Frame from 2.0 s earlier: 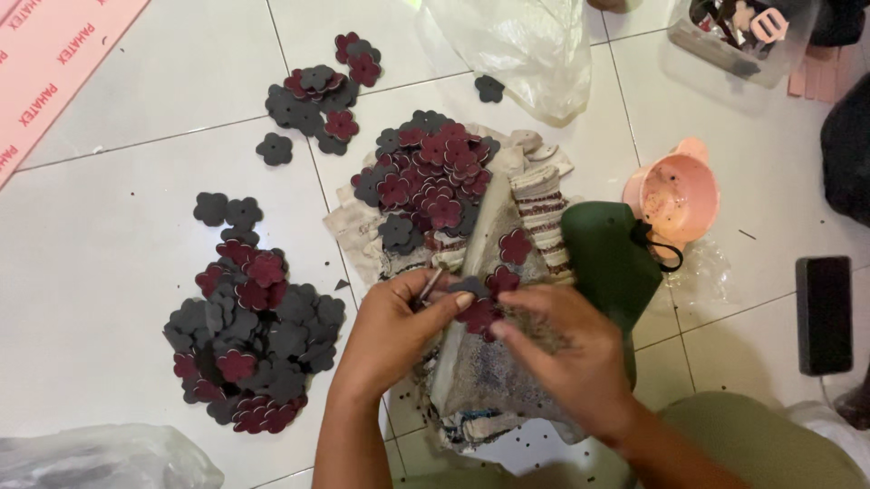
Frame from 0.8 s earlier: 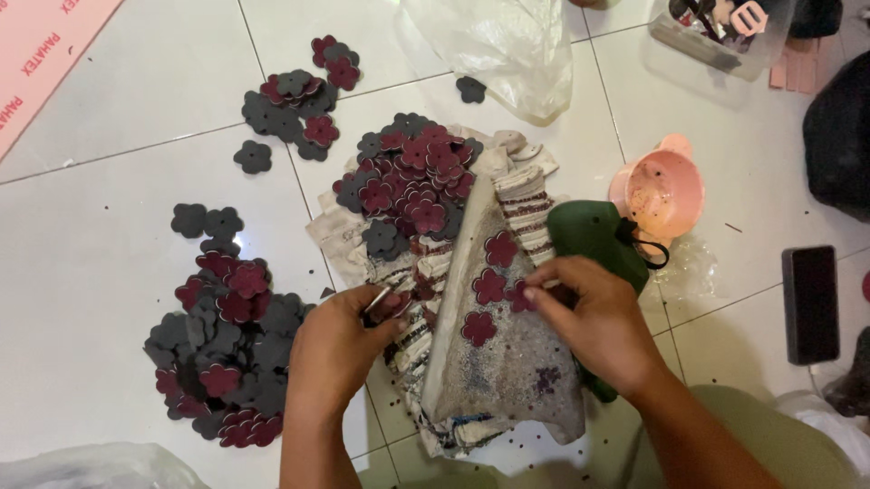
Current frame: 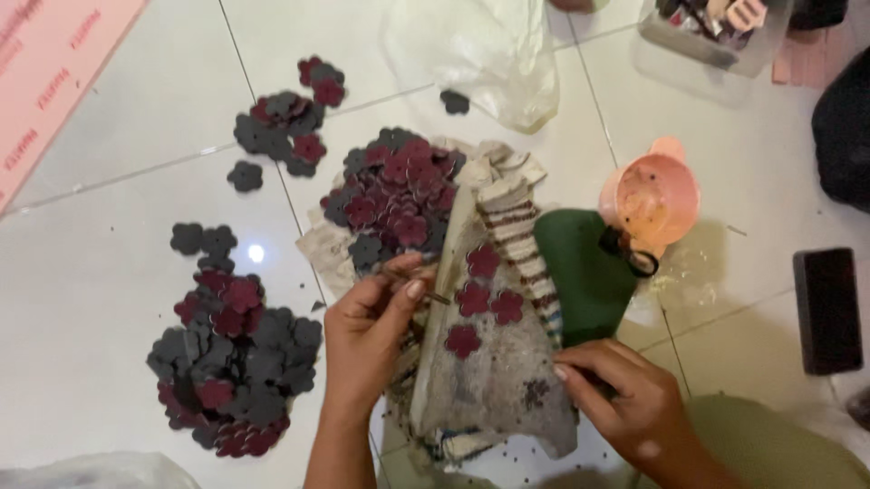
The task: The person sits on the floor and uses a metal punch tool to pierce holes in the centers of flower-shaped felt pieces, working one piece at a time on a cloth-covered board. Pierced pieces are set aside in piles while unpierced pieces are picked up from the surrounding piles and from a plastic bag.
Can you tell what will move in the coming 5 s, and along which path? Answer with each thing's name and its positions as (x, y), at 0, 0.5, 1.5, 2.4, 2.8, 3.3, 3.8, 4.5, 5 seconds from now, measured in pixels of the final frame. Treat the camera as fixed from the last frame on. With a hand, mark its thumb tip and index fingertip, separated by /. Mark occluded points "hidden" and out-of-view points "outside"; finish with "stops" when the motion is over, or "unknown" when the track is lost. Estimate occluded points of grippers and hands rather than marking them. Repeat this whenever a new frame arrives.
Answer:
thin metal punch: (415, 287) (416, 263) (443, 267) hidden hidden hidden hidden (468, 236) (415, 242)
green plastic shoe last: (585, 281) (585, 281) (585, 281) (698, 278) (573, 287) (561, 264) (556, 276) (608, 278) (559, 294)
left hand: (412, 283)/(421, 274) (421, 264)/(428, 248) (459, 271)/(461, 249) (485, 264)/(498, 225) (485, 266)/(495, 251) (489, 260)/(501, 239) (489, 260)/(501, 241) (480, 247)/(485, 228) (412, 239)/(423, 220)
right hand: (568, 378)/(567, 364) (564, 355)/(566, 338) (596, 318)/(624, 289) (638, 345)/(708, 248) (575, 357)/(602, 256) (570, 340)/(615, 221) (575, 353)/(604, 252) (590, 353)/(630, 266) (569, 357)/(596, 288)

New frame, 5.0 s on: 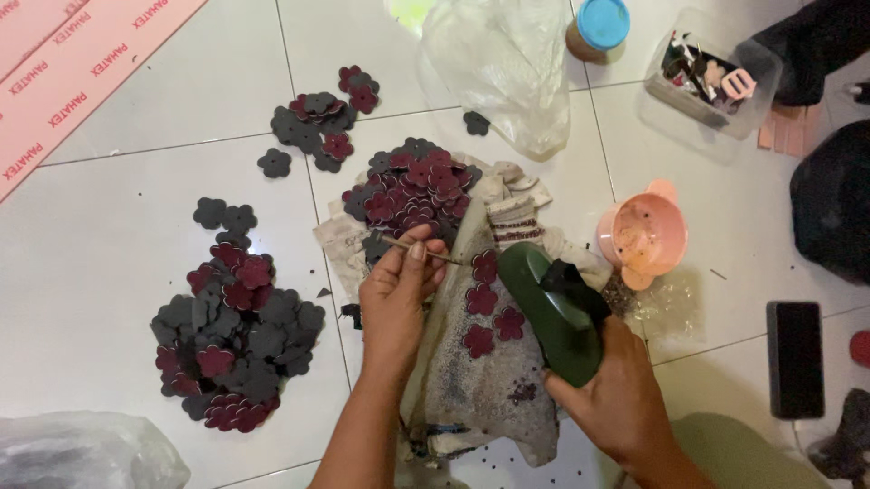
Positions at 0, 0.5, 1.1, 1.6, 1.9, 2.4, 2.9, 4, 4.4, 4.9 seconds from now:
thin metal punch: (423, 251) (432, 285) (445, 288) hidden hidden hidden hidden (428, 347) (438, 326) (444, 336)
green plastic shoe last: (553, 314) (544, 312) (543, 312) (597, 312) (571, 349) (775, 450) (591, 356) (545, 325) stops
left hand: (421, 248)/(433, 231) (445, 296)/(456, 293) (459, 299)/(463, 290) (473, 309)/(489, 281) (473, 322)/(483, 299) (470, 312)/(490, 284) (474, 315)/(484, 299) (431, 348)/(435, 326) (439, 344)/(431, 332) (458, 348)/(447, 331)
right hand: (555, 378)/(586, 315) (545, 377)/(583, 311) (544, 377)/(582, 312) (588, 398)/(640, 313) (549, 410)/(590, 307) (585, 409)/(653, 315) (569, 438)/(515, 414) (553, 393)/(595, 317) (549, 393)/(590, 318) (548, 394)/(588, 318)

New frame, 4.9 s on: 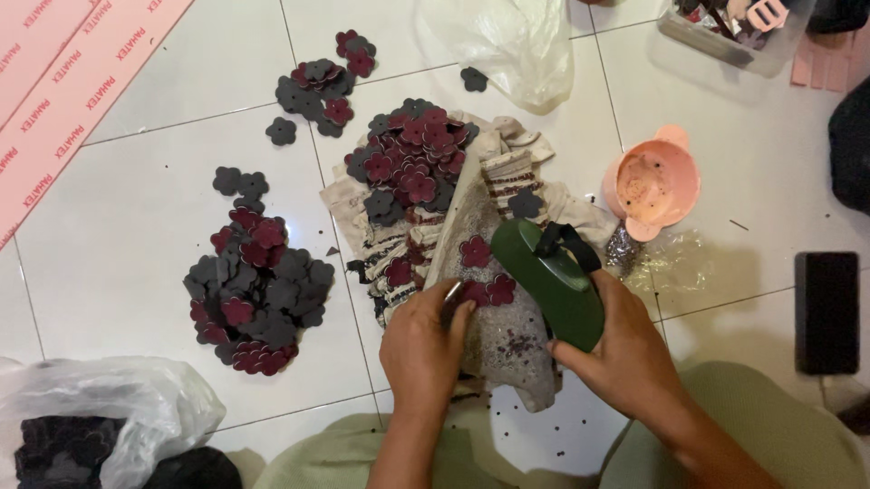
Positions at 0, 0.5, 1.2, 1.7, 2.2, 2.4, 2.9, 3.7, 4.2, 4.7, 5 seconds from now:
thin metal punch: (453, 292) (470, 294) (436, 268) (424, 266) (424, 267) (429, 271) (465, 287) hidden hidden hidden (471, 272)
green plastic shoe last: (551, 283) (552, 283) (550, 278) (542, 275) (540, 273) (539, 273) (538, 274) (490, 342) (471, 347) (452, 352) (513, 332)
maroon and grey felt flower: (476, 293) (475, 293) (463, 285) stops
left hand: (466, 303)/(456, 288) (475, 309)/(465, 281) (454, 278)/(439, 274) (434, 275)/(433, 259) (436, 275)/(434, 268) (442, 276)/(443, 269) (457, 300)/(469, 277) (466, 293)/(485, 264) (469, 296)/(485, 269) (471, 292)/(481, 270) (468, 284)/(473, 266)
right hand: (558, 348)/(600, 274) (562, 346)/(598, 271) (561, 344)/(597, 273) (553, 339)/(582, 265) (550, 338)/(581, 260) (551, 339)/(577, 252) (555, 340)/(582, 260) (542, 388)/(574, 294) (539, 388)/(580, 287) (538, 393)/(574, 286) (564, 375)/(594, 285)

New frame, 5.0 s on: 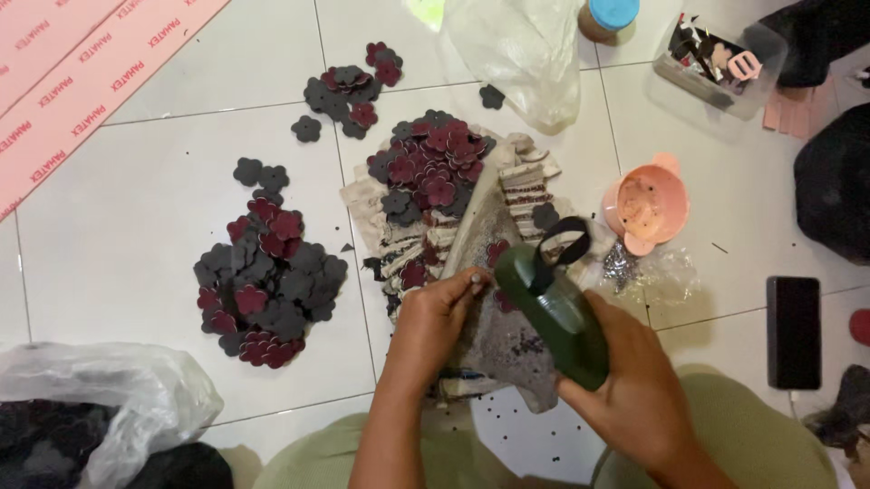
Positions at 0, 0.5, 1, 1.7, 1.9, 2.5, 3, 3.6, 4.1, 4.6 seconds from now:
thin metal punch: (477, 280) (408, 267) (483, 301) (483, 290) (428, 260) (361, 227) (370, 228) (374, 222) (422, 236) (424, 233)
green plastic shoe last: (553, 316) (546, 318) (621, 290) (630, 271) (603, 295) (583, 279) stops
maroon and grey felt flower: (544, 216) (544, 216) (544, 216) (544, 216) (544, 216) (544, 223) hidden hidden hidden (455, 102)
maroon and grey felt flower: (498, 253) (498, 253) (498, 253) (498, 253) (498, 253) (498, 253) (502, 257) (479, 283) (442, 178) (408, 83)
maroon and grey felt flower: (504, 300) (504, 300) (504, 300) (500, 302) (464, 273) (392, 232) (392, 232) (392, 232) (440, 249) (490, 264)
left hand: (474, 291)/(480, 275) (411, 266)/(416, 255) (491, 304)/(489, 289) (482, 301)/(476, 292) (437, 270)/(429, 261) (370, 243)/(374, 241) (377, 246)/(381, 242) (381, 242)/(383, 236) (422, 255)/(425, 249) (432, 255)/(435, 238)
right hand: (562, 383)/(594, 296) (552, 380)/(576, 298) (581, 344)/(616, 280) (572, 324)/(619, 277) (558, 338)/(612, 298) (531, 244)/(544, 213) (513, 269)/(510, 237) (483, 300)/(485, 268) (487, 257)/(507, 213) (498, 279)/(495, 265)

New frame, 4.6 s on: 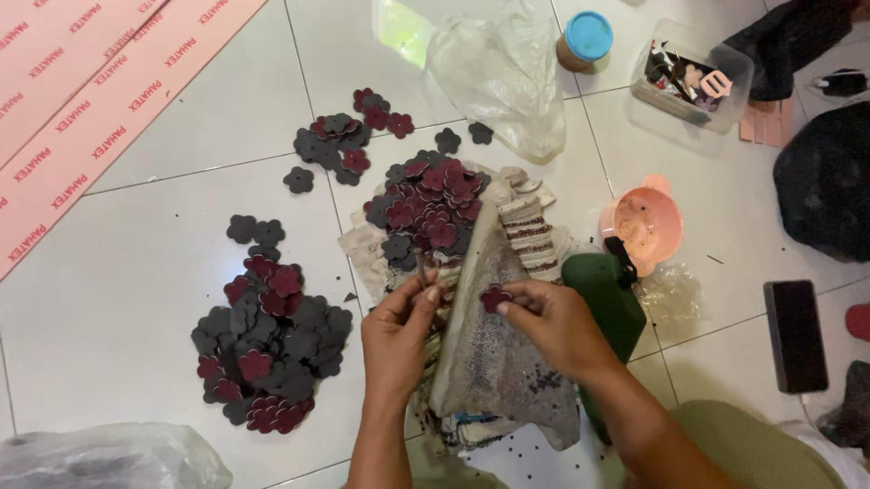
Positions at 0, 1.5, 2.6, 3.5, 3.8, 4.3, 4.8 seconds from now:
thin metal punch: (423, 270) (453, 312) hidden hidden hidden (494, 281) (484, 288)
green plastic shoe last: (605, 315) (605, 315) (558, 310) (563, 318) (784, 390) (595, 305) (585, 306)
maroon and grey felt flower: (495, 299) (490, 292) (490, 292) (490, 292) (490, 292) (499, 288) (509, 284)
left hand: (434, 292)/(434, 274) (467, 315)/(468, 303) (486, 314)/(494, 290) (508, 303)/(506, 293) (504, 301)/(508, 276) (499, 291)/(500, 271) (496, 294)/(498, 276)
right hand: (501, 309)/(497, 295) (628, 343)/(654, 322) (556, 375)/(586, 290) (562, 379)/(596, 291) (668, 351)/(803, 271) (572, 332)/(613, 303) (522, 306)/(538, 260)

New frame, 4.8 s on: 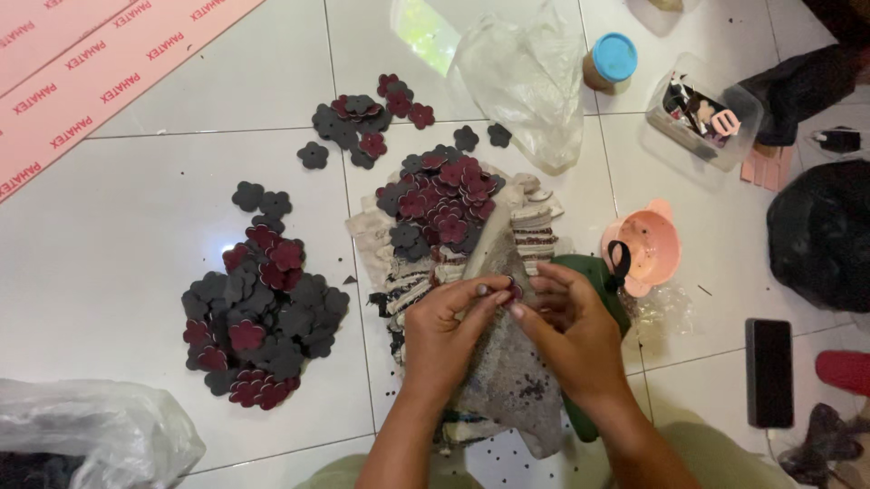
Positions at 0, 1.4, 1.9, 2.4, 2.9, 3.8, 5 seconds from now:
thin metal punch: (487, 291) (257, 302) (372, 269) (446, 298) (440, 303) (469, 318) (511, 303)
green plastic shoe last: (593, 312) (593, 312) (593, 312) (593, 312) (593, 312) (582, 330) (624, 331)
maroon and grey felt flower: hidden (426, 313) (473, 309) (487, 315) (487, 315) (487, 315) hidden
left hand: (497, 298)/(502, 280) (239, 308)/(232, 282) (357, 262)/(363, 237) (451, 308)/(458, 306) (447, 314)/(453, 295) (477, 324)/(483, 308) (485, 321)/(502, 308)
right hand: (519, 313)/(540, 271) (442, 320)/(434, 296) (485, 314)/(485, 302) (575, 372)/(594, 340) (592, 379)/(606, 352) (542, 370)/(591, 338) (587, 409)/(649, 324)

